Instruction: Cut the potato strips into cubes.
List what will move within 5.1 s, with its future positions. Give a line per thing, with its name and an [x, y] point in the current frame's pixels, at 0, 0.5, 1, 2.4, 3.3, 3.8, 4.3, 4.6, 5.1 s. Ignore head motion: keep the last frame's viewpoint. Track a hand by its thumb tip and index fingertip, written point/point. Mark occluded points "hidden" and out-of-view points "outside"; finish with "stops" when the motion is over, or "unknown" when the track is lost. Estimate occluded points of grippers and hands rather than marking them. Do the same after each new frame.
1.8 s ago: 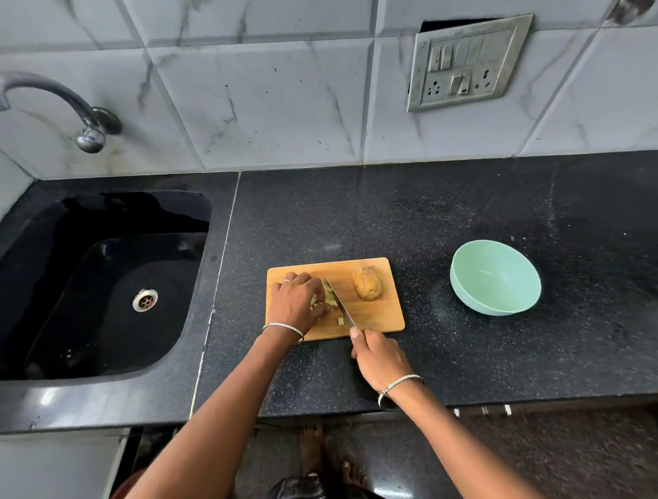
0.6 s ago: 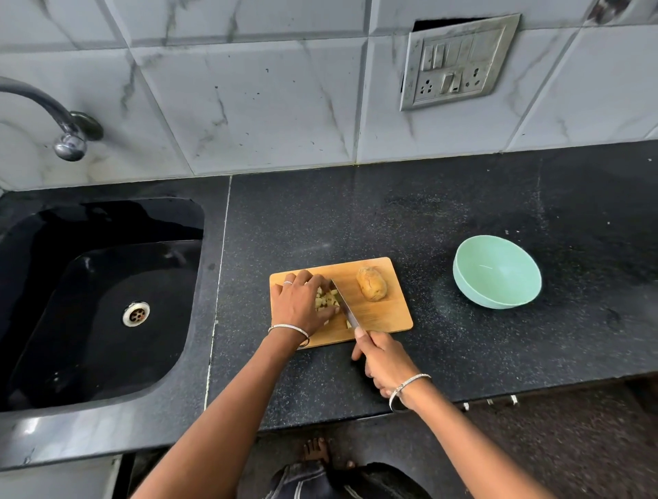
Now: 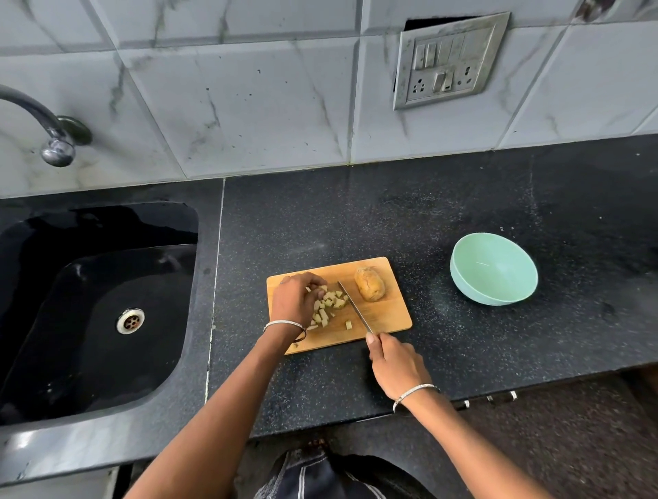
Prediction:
small kitchen knife: [358, 311] [348, 301] [357, 299] [356, 306] [355, 308] [365, 309] [356, 304] [360, 308] [366, 303]
left hand: [320, 292]/[326, 287] [313, 287]/[309, 286] [326, 281]/[332, 279] [337, 288]/[337, 286] [334, 285]/[333, 285] [300, 285]/[313, 280] [332, 309]/[327, 297] [340, 303]/[329, 297] [346, 287]/[345, 284]
right hand: [369, 331]/[373, 354] [358, 320]/[358, 344] [370, 319]/[370, 344] [368, 326]/[368, 348] [363, 327]/[369, 339] [378, 330]/[382, 344] [367, 322]/[373, 346] [373, 330]/[376, 352] [378, 326]/[379, 347]

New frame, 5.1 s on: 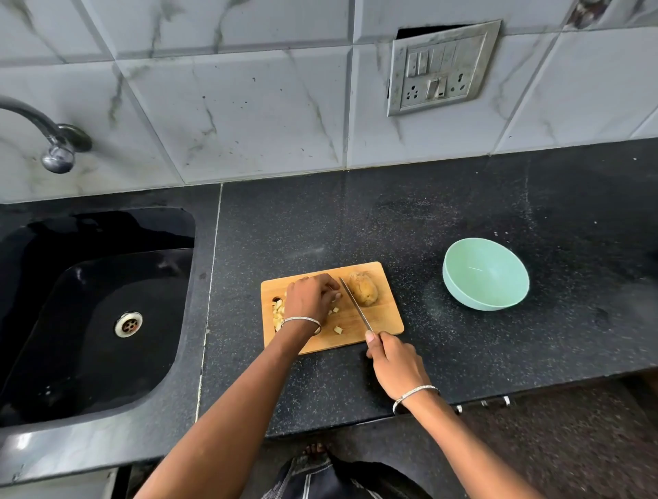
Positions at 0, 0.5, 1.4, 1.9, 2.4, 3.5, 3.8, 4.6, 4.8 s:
small kitchen knife: [358, 308] [353, 309] [348, 314] [356, 306] [352, 313] [349, 307] [351, 309] [342, 312] [349, 307]
pile of cut potato pieces: [308, 309] [321, 302] [308, 310] [319, 302] [322, 304] [312, 304] [308, 307] stops
left hand: [339, 291]/[338, 289] [322, 295]/[326, 284] [332, 295]/[328, 289] [331, 298]/[324, 294] [329, 298]/[329, 292] [326, 295]/[321, 292] [293, 287]/[299, 282] [292, 289]/[293, 288] [291, 284]/[293, 287]
right hand: [369, 330]/[371, 352] [364, 329]/[367, 352] [358, 332]/[364, 350] [367, 326]/[372, 348] [365, 332]/[370, 357] [364, 325]/[371, 349] [362, 327]/[368, 347] [356, 333]/[368, 358] [362, 328]/[372, 353]

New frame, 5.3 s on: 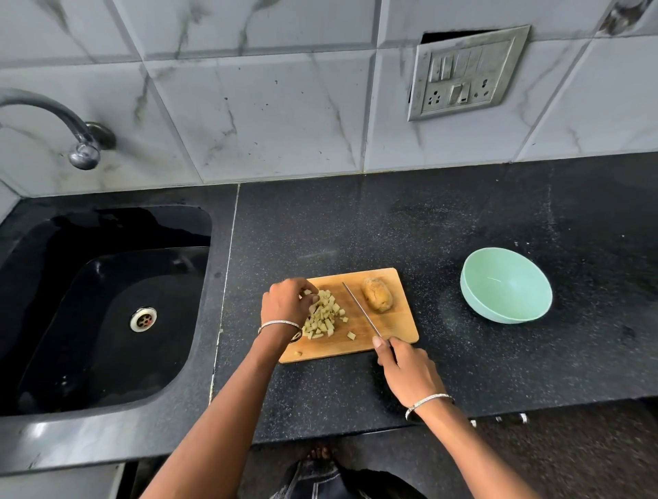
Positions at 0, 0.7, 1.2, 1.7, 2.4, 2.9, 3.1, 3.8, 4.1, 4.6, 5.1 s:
small kitchen knife: [363, 312] [373, 310] [365, 314] [361, 316] [357, 313] [362, 317] [366, 320] [350, 315] [358, 313] [361, 314] [368, 310]
pile of cut potato pieces: [323, 314] [322, 313] [323, 312] [323, 315] [322, 315] [322, 316] [333, 314] [317, 311] [324, 308] [328, 307] [337, 313]
left hand: [315, 294]/[315, 292] [350, 290]/[341, 292] [340, 294]/[342, 293] [344, 295]/[341, 296] [338, 298]/[339, 300] [337, 295]/[335, 301] [326, 289]/[329, 290] [288, 315]/[298, 298] [328, 328]/[329, 316] [327, 323]/[329, 310] [344, 295]/[340, 292]
right hand: [376, 335]/[383, 359] [385, 332]/[390, 357] [376, 335]/[381, 361] [373, 336]/[376, 362] [370, 334]/[377, 356] [376, 334]/[384, 354] [384, 338]/[392, 360] [362, 335]/[369, 362] [371, 336]/[375, 361] [376, 338]/[378, 363] [380, 333]/[380, 359]

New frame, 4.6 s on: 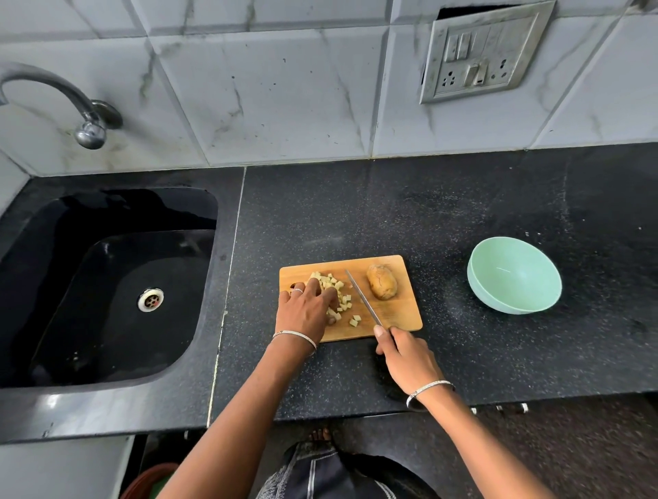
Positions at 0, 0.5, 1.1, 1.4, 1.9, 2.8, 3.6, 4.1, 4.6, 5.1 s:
small kitchen knife: [365, 300] [372, 297] [372, 299] [370, 299] [369, 298] [376, 297] [356, 306] [338, 315] [371, 314] [336, 309]
pile of cut potato pieces: [332, 293] [341, 299] [315, 301] [313, 301] [312, 301] [327, 300] [319, 297] [322, 297] [319, 299] [316, 302]
left hand: [331, 309]/[333, 297] [349, 281]/[344, 279] [355, 282]/[353, 271] [350, 281]/[349, 276] [353, 283]/[348, 286] [347, 285]/[343, 280] [294, 274]/[305, 271] [309, 306]/[303, 292] [300, 290]/[298, 290] [302, 297]/[305, 286]
right hand: [379, 325]/[381, 350] [384, 320]/[383, 345] [383, 321]/[383, 346] [380, 319]/[385, 342] [380, 316]/[386, 341] [389, 316]/[395, 341] [366, 326]/[373, 349] [350, 332]/[366, 355] [378, 335]/[382, 352] [338, 329]/[342, 344]

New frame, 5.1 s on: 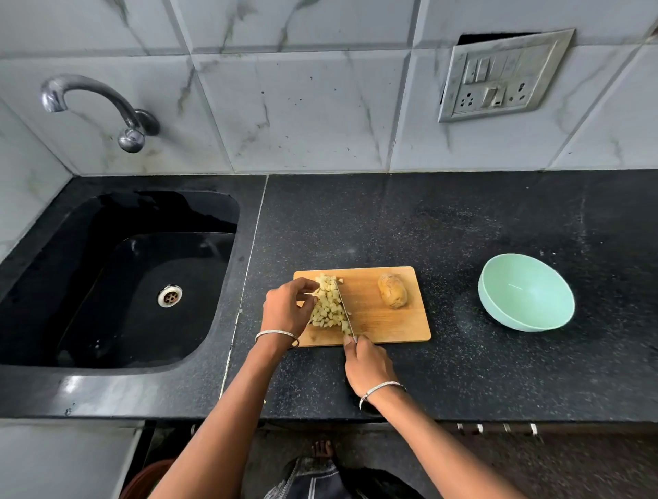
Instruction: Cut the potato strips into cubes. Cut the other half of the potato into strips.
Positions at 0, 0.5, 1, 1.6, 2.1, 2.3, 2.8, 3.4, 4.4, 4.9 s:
small kitchen knife: [347, 314] [355, 316] [359, 301] [402, 290] [420, 303] [421, 304] [406, 305] [403, 303] [397, 298] [400, 310]
left hand: [315, 299]/[318, 289] [339, 292]/[334, 284] [360, 292]/[348, 304] [321, 293]/[319, 295] [397, 304]/[385, 267] [407, 302]/[400, 272] [391, 317]/[385, 284] stops
right hand: [348, 333]/[351, 349] [356, 330]/[359, 354] [366, 320]/[362, 346] [405, 312]/[399, 335] [423, 320]/[417, 341] [426, 321]/[418, 343] [417, 329]/[409, 346] [417, 326]/[413, 341] [405, 312]/[408, 325] [407, 326]/[412, 337]

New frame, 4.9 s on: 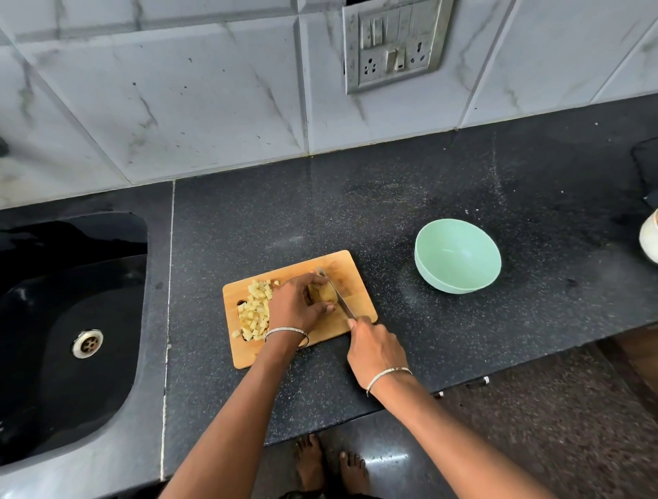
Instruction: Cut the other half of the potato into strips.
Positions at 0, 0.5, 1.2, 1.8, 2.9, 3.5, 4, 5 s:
small kitchen knife: [342, 303] [346, 310] [377, 313] [341, 295] [339, 301] [353, 321] [339, 300] [339, 311]
left hand: [336, 308]/[327, 281] [333, 307]/[343, 285] [333, 310]/[339, 284] [336, 310]/[322, 284] stops
right hand: [352, 319]/[360, 327] [353, 323]/[360, 328] [400, 336]/[402, 350] [356, 311]/[364, 324] [347, 317]/[355, 326] [367, 340]/[374, 350] [351, 317]/[359, 329] [344, 323]/[354, 330]

